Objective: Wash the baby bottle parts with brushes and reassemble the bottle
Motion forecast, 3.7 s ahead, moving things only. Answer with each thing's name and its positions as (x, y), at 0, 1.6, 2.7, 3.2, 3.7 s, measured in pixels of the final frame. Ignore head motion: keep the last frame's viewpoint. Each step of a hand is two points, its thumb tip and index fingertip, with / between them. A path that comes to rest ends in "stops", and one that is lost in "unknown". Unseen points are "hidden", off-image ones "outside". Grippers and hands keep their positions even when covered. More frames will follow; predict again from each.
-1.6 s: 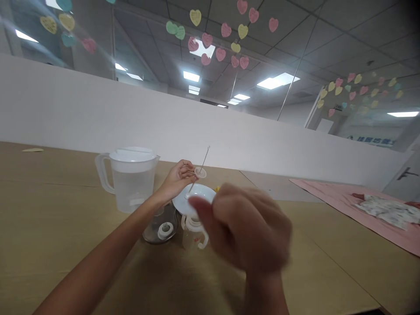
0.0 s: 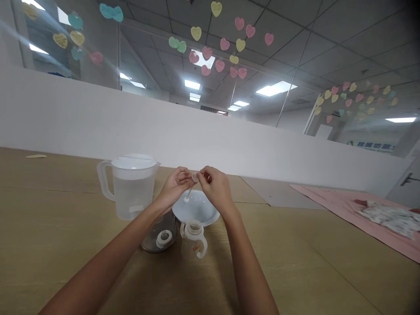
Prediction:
clear silicone nipple with weighted straw: (195, 177) (213, 166) (211, 167) (221, 169) (215, 173)
right hand: (201, 174)/(201, 180) (219, 160)/(213, 164) (216, 160)/(212, 165) (223, 161)/(220, 164) (216, 167)/(216, 169)

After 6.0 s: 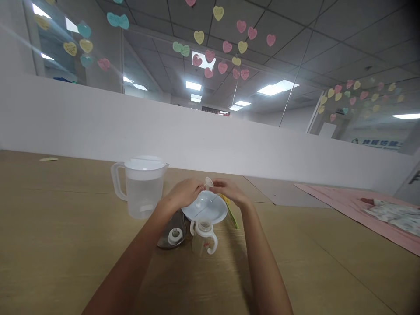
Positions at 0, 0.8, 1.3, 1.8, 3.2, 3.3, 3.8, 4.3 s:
clear silicone nipple with weighted straw: (209, 183) (211, 195) (205, 211) (215, 180) (202, 188) (203, 187) (205, 183) (206, 180)
white screw collar ring: (175, 235) (175, 235) (175, 235) (175, 222) (201, 194) (202, 193) (208, 184) (206, 182)
left hand: (204, 187)/(203, 194) (185, 212)/(182, 212) unknown
right hand: (211, 189)/(210, 185) (211, 201)/(208, 198) (210, 215)/(207, 214) (216, 184)/(216, 187) (195, 205)/(192, 184) (193, 204)/(191, 185) (197, 195)/(198, 184) (198, 192)/(197, 179)

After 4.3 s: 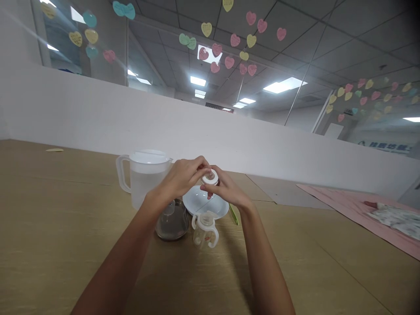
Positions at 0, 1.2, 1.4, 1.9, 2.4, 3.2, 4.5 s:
clear silicone nipple with weighted straw: (210, 176) (216, 174) (217, 175) (216, 177) (227, 172) (212, 205) (208, 213)
white screw collar ring: (210, 178) (217, 174) (217, 175) (216, 178) (226, 183) (211, 213) (207, 220)
left hand: (210, 170)/(209, 172) (215, 177)/(211, 178) (213, 176)/(211, 179) (215, 178)/(214, 175) (204, 203)/(204, 188) (209, 237)/(205, 214) (208, 235)/(204, 215)
right hand: (202, 187)/(201, 174) (212, 177)/(210, 171) (210, 179)/(209, 173) (204, 184)/(208, 181) (217, 181)/(223, 184) (212, 210)/(210, 204) (209, 210)/(206, 211)

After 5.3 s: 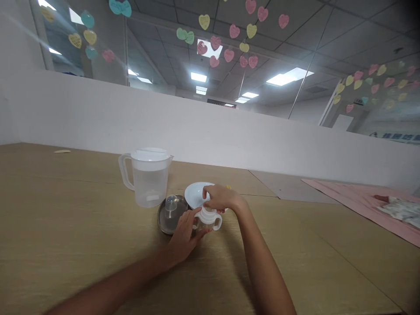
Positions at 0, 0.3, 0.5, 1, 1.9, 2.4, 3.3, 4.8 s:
clear bottle cap: (171, 206) (171, 206) (171, 206) (171, 206) (184, 197) (204, 190) (206, 205) (208, 204)
left hand: (207, 229)/(205, 211) (208, 230)/(205, 211) (207, 229)/(205, 211) (200, 221)/(200, 207) (184, 205)/(178, 192) (195, 219)/(193, 201) (200, 223)/(200, 216) (205, 226)/(204, 211)
right hand: (208, 206)/(204, 199) (208, 203)/(201, 195) (207, 204)/(201, 195) (206, 207)/(201, 196) (195, 216)/(186, 182) (195, 202)/(196, 185) (210, 218)/(198, 202) (211, 199)/(212, 187)

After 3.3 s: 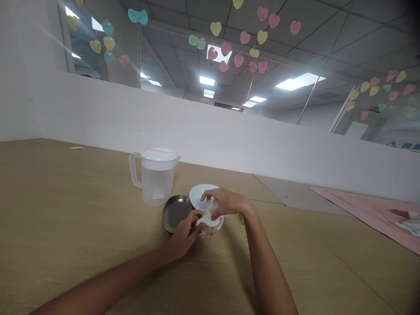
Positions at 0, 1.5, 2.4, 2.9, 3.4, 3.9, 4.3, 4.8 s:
clear silicone nipple with weighted straw: (210, 210) (211, 208) (213, 209) (213, 207) (213, 207) (213, 209) (213, 210) (217, 197)
white screw collar ring: (210, 217) (210, 216) (211, 217) (211, 215) (211, 215) (210, 216) (212, 216) (215, 204)
clear bottle cap: (211, 207) (213, 206) (215, 202) (225, 195) (218, 200) hidden hidden hidden
left hand: (204, 224)/(204, 217) (208, 227)/(208, 213) (213, 230)/(212, 218) (211, 232)/(209, 217) stops
right hand: (214, 220)/(202, 203) (216, 201)/(217, 189) (210, 214)/(208, 201) (227, 201)/(228, 193) (213, 198)/(214, 201) (207, 222)/(209, 210) (211, 207)/(217, 206) (224, 193)/(217, 193)

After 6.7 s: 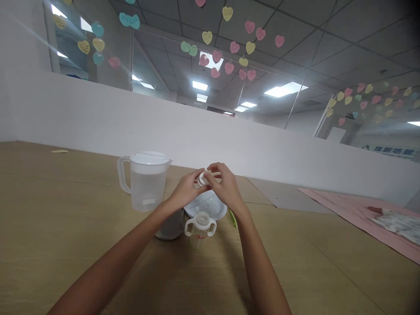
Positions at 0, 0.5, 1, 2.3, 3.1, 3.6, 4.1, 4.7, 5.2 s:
clear silicone nipple with weighted straw: (207, 178) (210, 181) (215, 188) (210, 204) stops
white screw collar ring: (203, 179) (204, 182) (205, 186) (194, 210) stops
clear plastic pitcher with white lid: (148, 180) (148, 180) (148, 180) (148, 180) (148, 180) (154, 177) hidden hidden (172, 162)
left hand: (211, 185)/(209, 170) (211, 189)/(216, 175) (211, 190)/(214, 179) (192, 209)/(192, 210) (152, 172)/(134, 154) (169, 170)/(144, 151) unknown
right hand: (206, 175)/(207, 170) (208, 177)/(204, 183) (215, 183)/(206, 181) (210, 204)/(214, 205) unknown

